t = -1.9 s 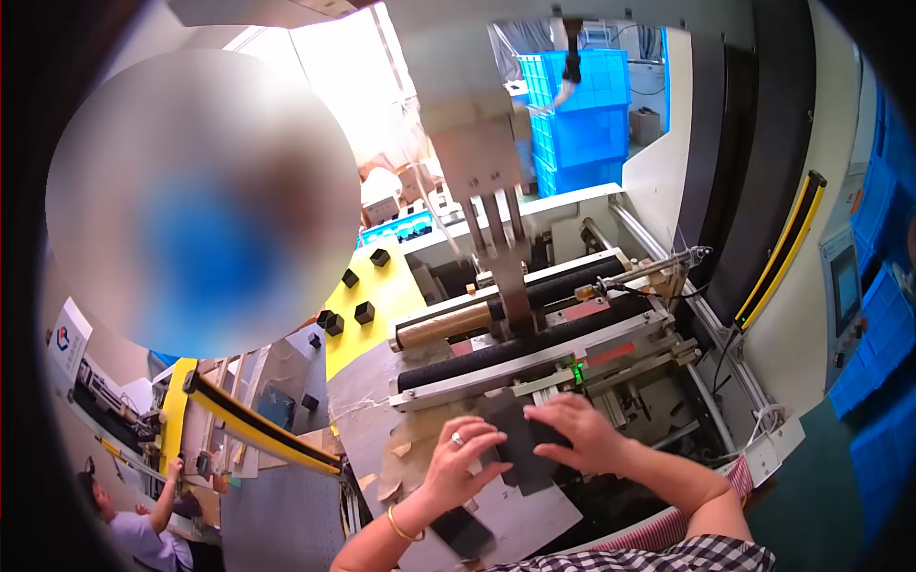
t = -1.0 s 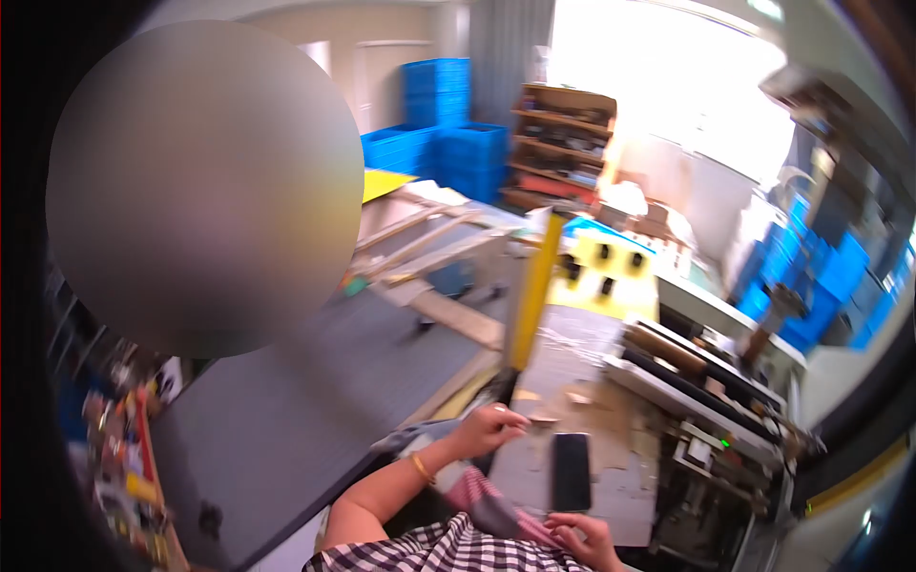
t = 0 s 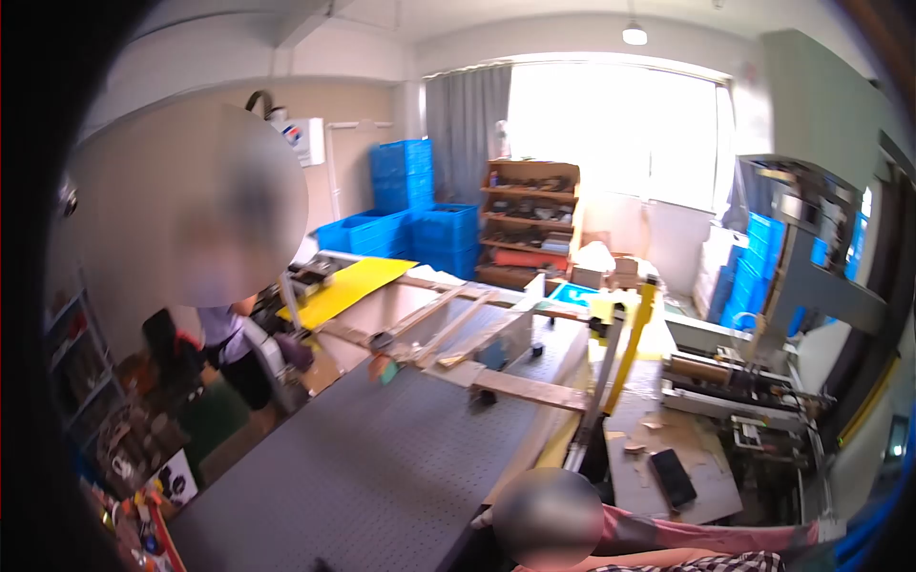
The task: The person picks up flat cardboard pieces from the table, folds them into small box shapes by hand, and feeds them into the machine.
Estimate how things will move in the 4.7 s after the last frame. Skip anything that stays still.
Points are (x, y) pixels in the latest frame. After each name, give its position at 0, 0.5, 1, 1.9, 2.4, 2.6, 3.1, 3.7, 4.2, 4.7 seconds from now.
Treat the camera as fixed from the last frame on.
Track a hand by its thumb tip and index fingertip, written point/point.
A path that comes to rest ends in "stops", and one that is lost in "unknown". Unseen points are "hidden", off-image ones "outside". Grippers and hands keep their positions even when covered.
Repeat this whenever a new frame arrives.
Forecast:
black cardboard box blank: hidden hidden hidden hidden outside outside outside (754, 499) (780, 425) (773, 347)

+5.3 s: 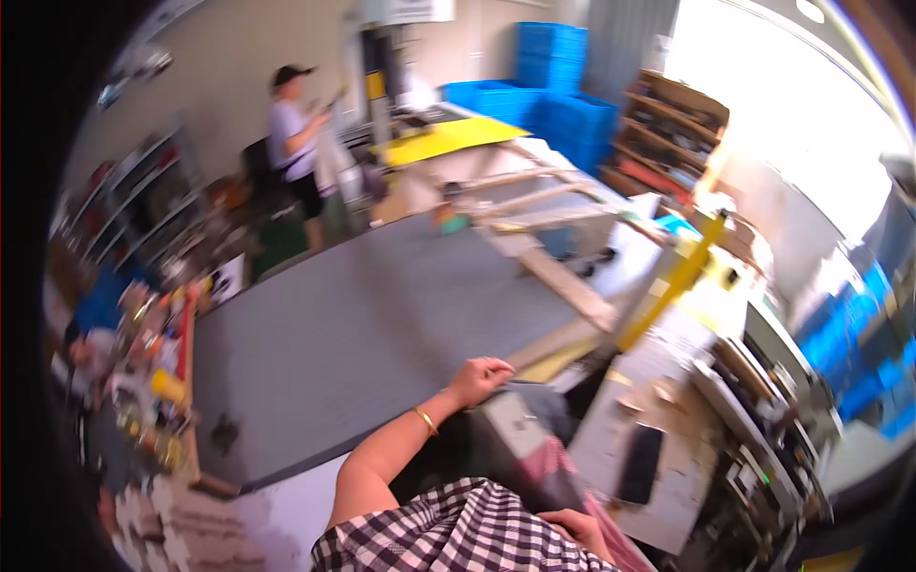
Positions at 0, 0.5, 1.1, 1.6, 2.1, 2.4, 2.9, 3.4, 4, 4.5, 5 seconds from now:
black cardboard box blank: (225, 433) (227, 420) (331, 391) outside (832, 465) (867, 415) hidden hidden hidden hidden hidden
black cardboard box blank: hidden hidden hidden hidden hidden hidden (217, 436) (217, 436) (250, 401) (605, 514) (745, 504)
left hand: (502, 377)/(505, 374) (235, 434)/(228, 424) (407, 392)/(409, 390) (684, 542)/(693, 537) (761, 462)/(785, 444) (809, 395)/(826, 366) (690, 438)/(712, 418) (259, 428)/(255, 429) (254, 407)/(256, 409) (597, 510)/(604, 494) (711, 503)/(729, 495)
right hand: (546, 527)/(539, 516) (365, 452)/(351, 439) (457, 465)/(454, 444) (687, 549)/(700, 526) (774, 476)/(798, 452) (819, 408)/(830, 390) (652, 522)/(650, 513) (408, 459)/(405, 454) (355, 462)/(359, 450) (614, 518)/(627, 491) (736, 512)/(755, 492)

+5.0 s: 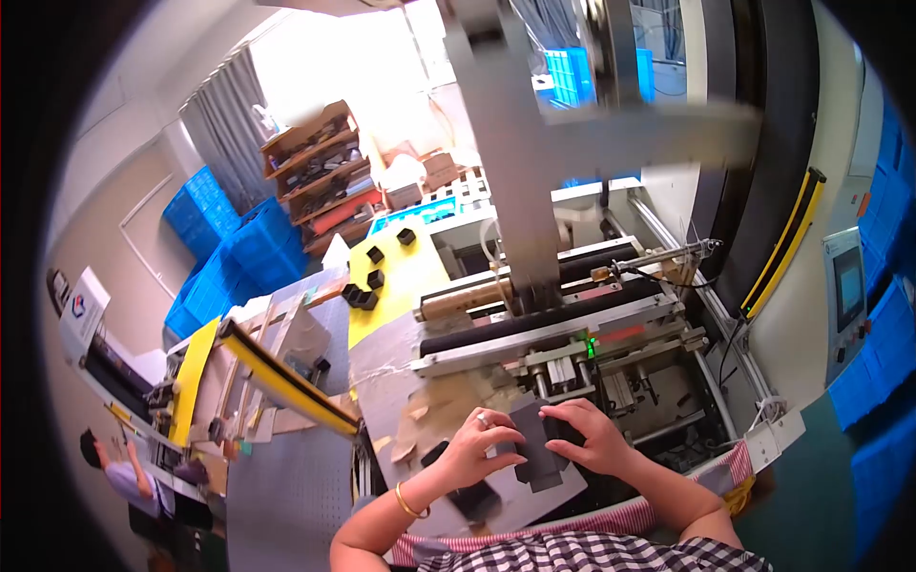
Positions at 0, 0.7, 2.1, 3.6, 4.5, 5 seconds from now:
black cardboard box blank: (535, 443) (534, 261) hidden hidden hidden hidden
black cardboard box blank: hidden hidden outside (533, 257) hidden hidden
left hand: (519, 464)/(523, 441) (521, 257)/(500, 207) outside (518, 255)/(506, 214) outside outside
right hand: (550, 445)/(547, 408) (551, 225)/(551, 202) outside (545, 247)/(540, 217) outside outside

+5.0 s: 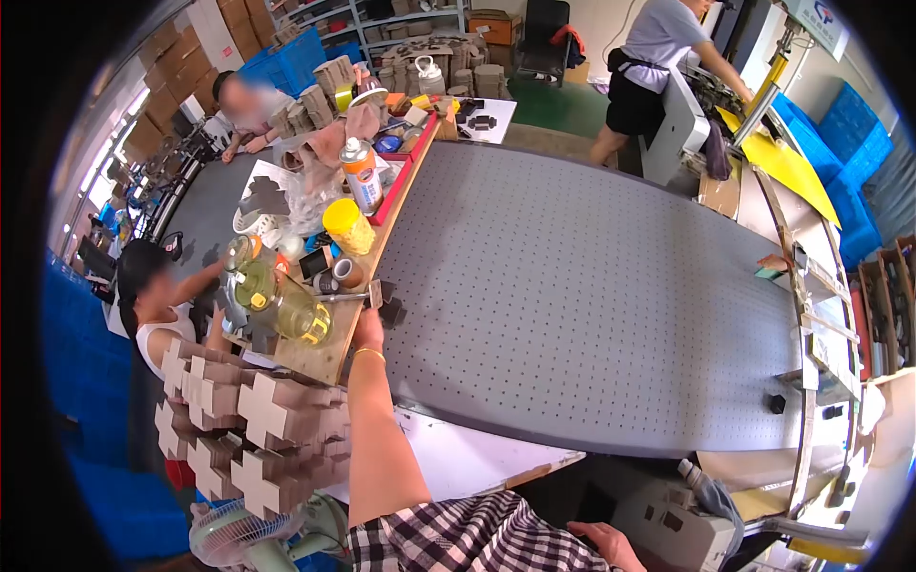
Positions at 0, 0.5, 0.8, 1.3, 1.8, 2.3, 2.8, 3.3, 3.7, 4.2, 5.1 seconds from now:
black cardboard box blank: (385, 306) outside hidden hidden hidden hidden hidden hidden hidden hidden hidden
black cardboard box blank: hidden hidden hidden hidden hidden hidden (371, 312) (414, 305) outside hidden hidden
left hand: (379, 307)/(376, 306) outside unknown
right hand: (579, 548)/(573, 523) outside outside unknown

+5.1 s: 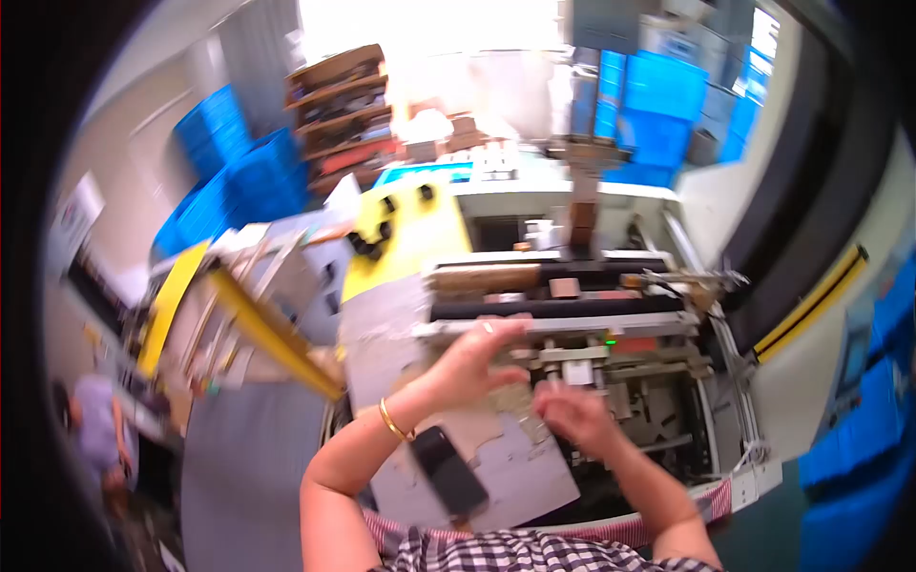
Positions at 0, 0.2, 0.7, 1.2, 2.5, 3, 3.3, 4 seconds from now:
black cardboard box blank: hidden hidden outside outside (567, 355) (583, 248) hidden hidden
left hand: (520, 373)/(522, 318) (368, 469)/(365, 447) outside outside (547, 367)/(552, 332) (571, 264)/(556, 193) (380, 470)/(379, 444) outside
right hand: (558, 411)/(551, 401) (463, 569)/(448, 560) outside outside (587, 361)/(592, 315) (637, 232)/(633, 212) (463, 567)/(452, 557) outside

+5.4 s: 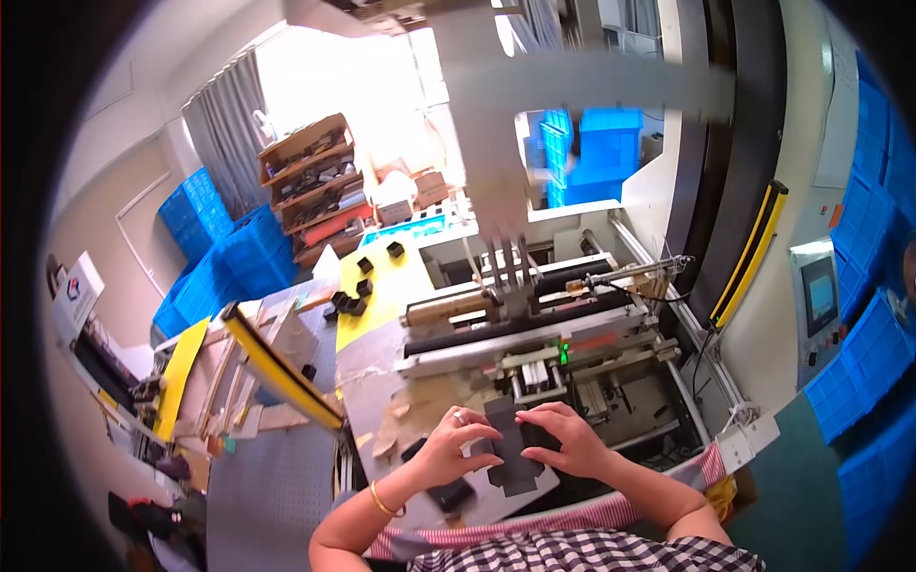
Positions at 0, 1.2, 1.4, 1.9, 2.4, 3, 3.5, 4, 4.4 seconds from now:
left hand: (497, 460)/(499, 435) (352, 503)/(342, 494) (353, 503)/(343, 493) (349, 504)/(339, 497) (349, 504)/(340, 497) (347, 502)/(337, 497) (295, 560)/(331, 519) unknown
right hand: (525, 452)/(521, 412) (644, 490)/(645, 486) (639, 480)/(644, 482) stops

